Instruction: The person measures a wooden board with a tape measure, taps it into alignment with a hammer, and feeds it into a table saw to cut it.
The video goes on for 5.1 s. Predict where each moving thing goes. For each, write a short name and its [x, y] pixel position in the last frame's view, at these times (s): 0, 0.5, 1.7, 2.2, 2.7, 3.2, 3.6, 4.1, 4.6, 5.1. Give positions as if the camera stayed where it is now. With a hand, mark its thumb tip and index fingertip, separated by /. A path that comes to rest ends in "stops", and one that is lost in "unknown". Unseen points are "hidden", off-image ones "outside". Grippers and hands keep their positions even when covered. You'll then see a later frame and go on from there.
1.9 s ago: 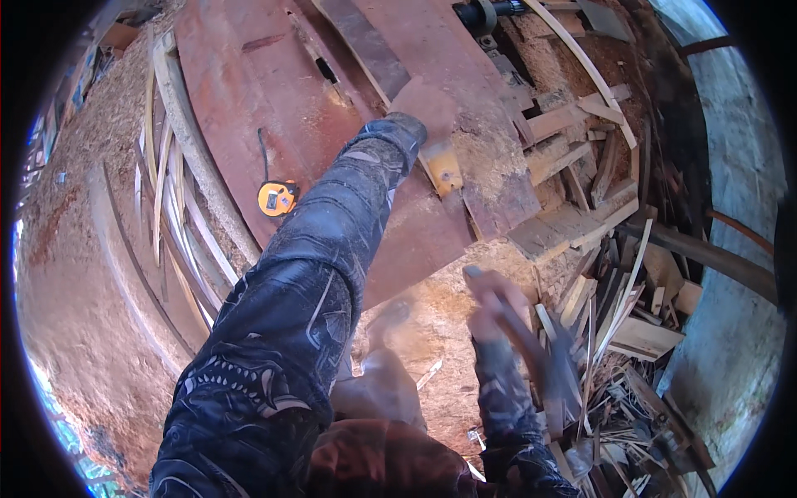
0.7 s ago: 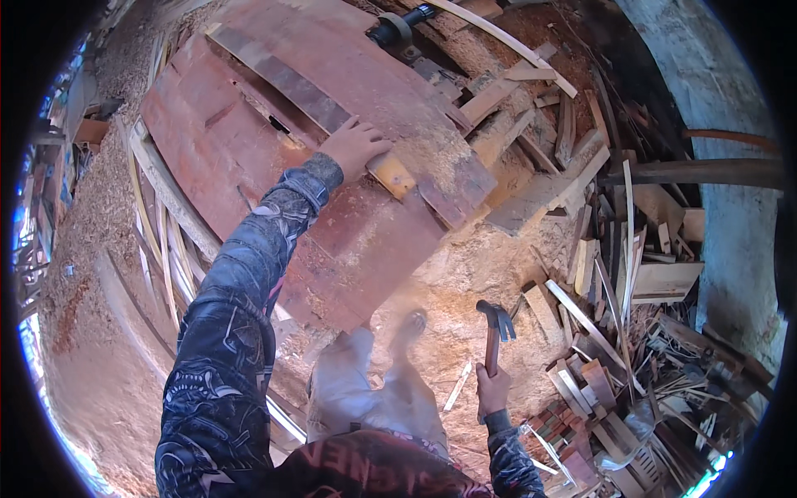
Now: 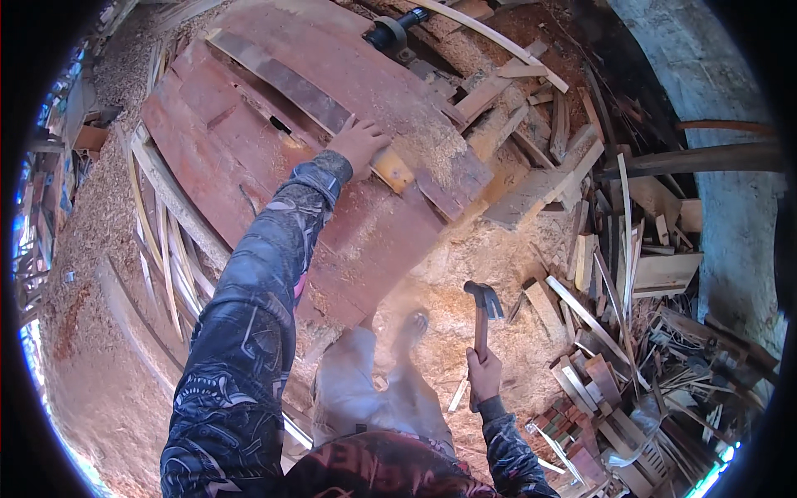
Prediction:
claw hammer: [481, 326] [449, 269] [376, 308] [471, 377] [507, 391] [509, 382] [503, 376] [515, 358] [472, 284] [427, 213]
small nail: hidden hidden hidden hidden hidden hidden hidden [422, 156] [401, 158] [401, 161]
left hand: [364, 156]/[384, 140] [385, 128]/[374, 131] [380, 166]/[378, 147] [273, 339]/[270, 333] [539, 180]/[531, 180] [532, 133]/[523, 129] [533, 130]/[524, 127] [431, 163]/[430, 158] [393, 161]/[397, 157] [388, 160]/[402, 159]
right hand: [471, 348]/[471, 357] [433, 290]/[432, 295] [364, 343]/[369, 339] [455, 390]/[458, 392] [493, 397]/[496, 402] [500, 391]/[502, 396] [495, 387]/[498, 394] [502, 366]/[503, 373] [457, 310]/[458, 312] [417, 249]/[431, 247]

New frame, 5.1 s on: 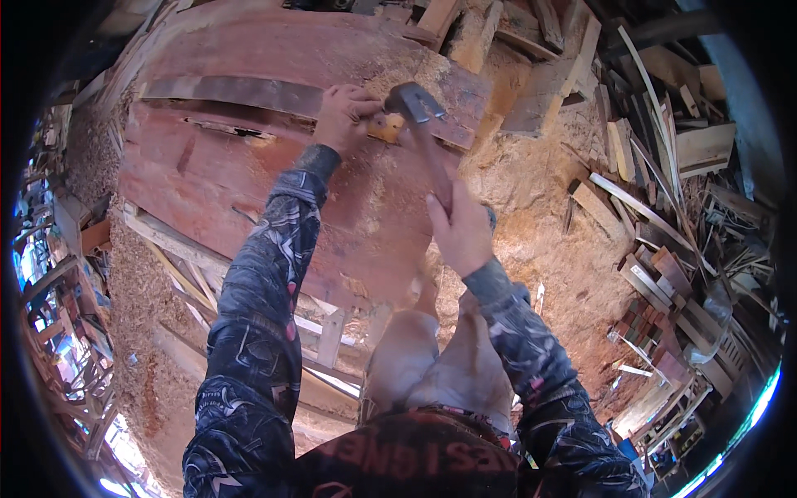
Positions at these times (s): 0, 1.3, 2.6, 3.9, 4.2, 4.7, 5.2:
claw hammer: [430, 156] [702, 251] [545, 98] [507, 102] [513, 71] [401, 46] [218, 7]
left hand: [366, 115]/[381, 107] [334, 80]/[331, 92] [332, 85]/[331, 94] [325, 103]/[290, 123] [340, 106]/[314, 135] [301, 72]/[261, 79] [286, 84]/[277, 83]
right hand: [434, 201]/[450, 193] [527, 212]/[529, 186] [511, 154]/[500, 162] [521, 126]/[529, 136] [531, 99]/[539, 108] [419, 63]/[427, 63] [223, 16]/[219, 15]

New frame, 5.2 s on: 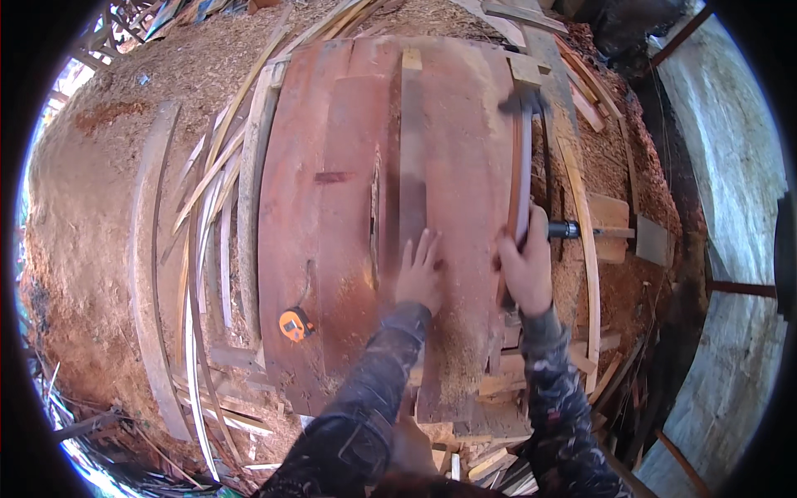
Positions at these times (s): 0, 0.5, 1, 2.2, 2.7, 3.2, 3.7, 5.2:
claw hammer: [522, 174] [439, 63] [501, 271] [487, 475] [548, 415] [543, 421] stops
orange tape measure: [295, 325] [295, 325] [295, 325] [312, 396] [421, 462] [538, 389] [542, 394] [542, 394]
left hand: [439, 276]/[439, 258] [449, 281]/[445, 272] [450, 281]/[447, 270] [314, 391]/[320, 386] [416, 455]/[413, 451] [537, 391]/[522, 377] [483, 410]/[478, 403] [480, 360]/[484, 338]
right hand: [504, 235]/[508, 215] [444, 69]/[457, 70] [478, 332]/[483, 327] [453, 497]/[455, 495] [535, 436]/[539, 434] [516, 472]/[523, 468] [421, 478]/[415, 480] [476, 406]/[477, 406]

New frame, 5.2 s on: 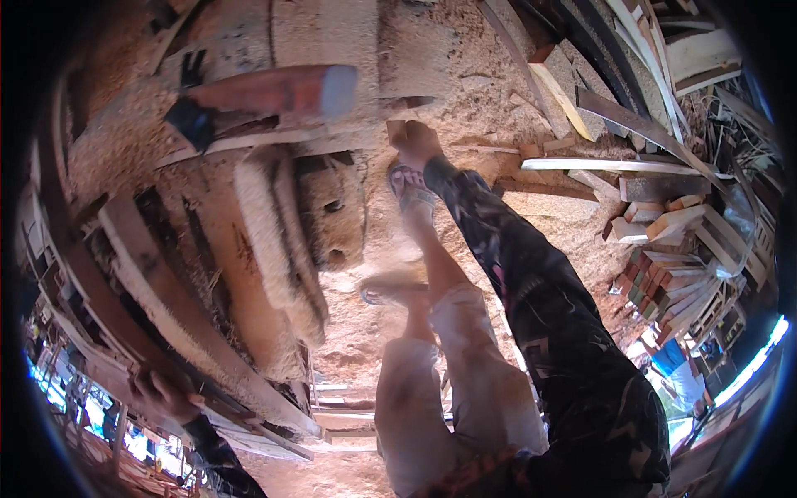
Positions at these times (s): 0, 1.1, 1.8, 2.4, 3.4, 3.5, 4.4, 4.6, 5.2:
left hand: [152, 373]/[139, 365] [112, 356]/[111, 358] stops
right hand: [392, 141]/[397, 135] [43, 312]/[41, 307] [58, 268]/[60, 258] [59, 268]/[60, 262] [57, 268]/[58, 261] [55, 265]/[57, 257] [59, 270]/[60, 262] stops

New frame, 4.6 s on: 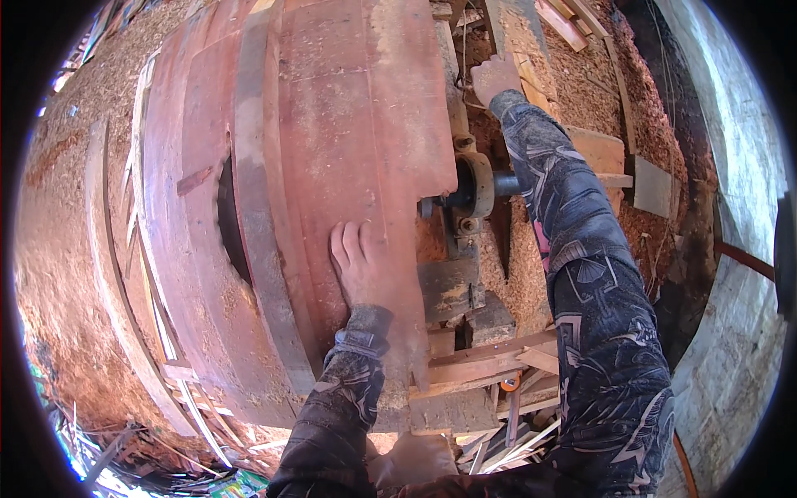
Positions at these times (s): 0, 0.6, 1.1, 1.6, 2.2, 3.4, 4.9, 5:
long pale wood strip: [533, 87] [533, 87] [533, 87] [533, 87] [521, 187] [670, 377] [631, 287] [636, 279]
left hand: [376, 252]/[366, 222] [374, 253]/[367, 223] [374, 252]/[366, 223] [370, 239]/[360, 217] [369, 237]/[362, 217] [361, 219]/[353, 202] [358, 208]/[342, 197] [357, 210]/[343, 198]
right hand: [477, 76]/[480, 80] [476, 76]/[477, 79] [479, 80]/[483, 81] [579, 244]/[597, 236] [531, 229]/[547, 217] [665, 372]/[674, 372] [660, 283]/[657, 282] [644, 286]/[640, 287]

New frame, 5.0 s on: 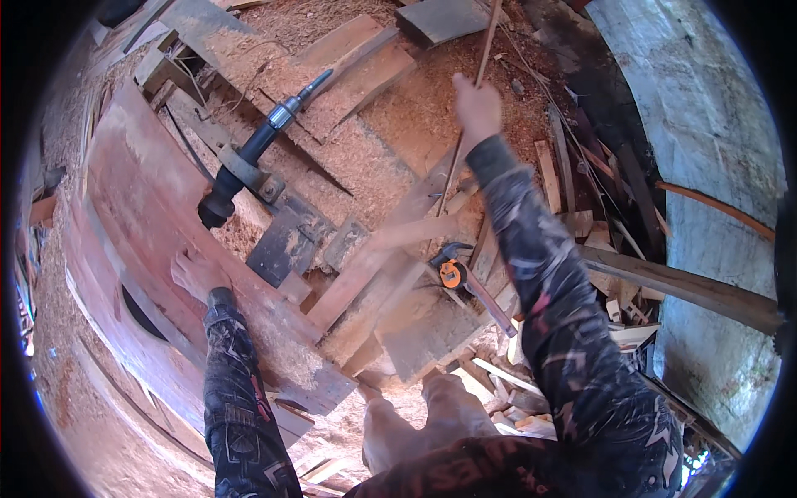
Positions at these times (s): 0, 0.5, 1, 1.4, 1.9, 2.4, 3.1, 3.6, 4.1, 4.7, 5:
long pale wood strip: [477, 87] [385, 117] [579, 177] [651, 326] [578, 345] [558, 364] stops
left hand: [191, 248]/[182, 248] [191, 257]/[183, 254] [189, 262]/[180, 257] [183, 250]/[170, 244] [404, 431]/[399, 421] [346, 421]/[343, 420] [297, 463]/[295, 460] [329, 440]/[327, 435] [404, 453]/[399, 449] [531, 421]/[540, 408] [529, 430]/[531, 416]
right hand: [457, 80]/[464, 87] [397, 145]/[394, 132] [557, 195]/[565, 179] [619, 334]/[621, 329] [554, 390]/[560, 393] [575, 403]/[582, 401] [460, 463]/[460, 463] [418, 490]/[419, 488] [437, 497]/[430, 497] outside outside

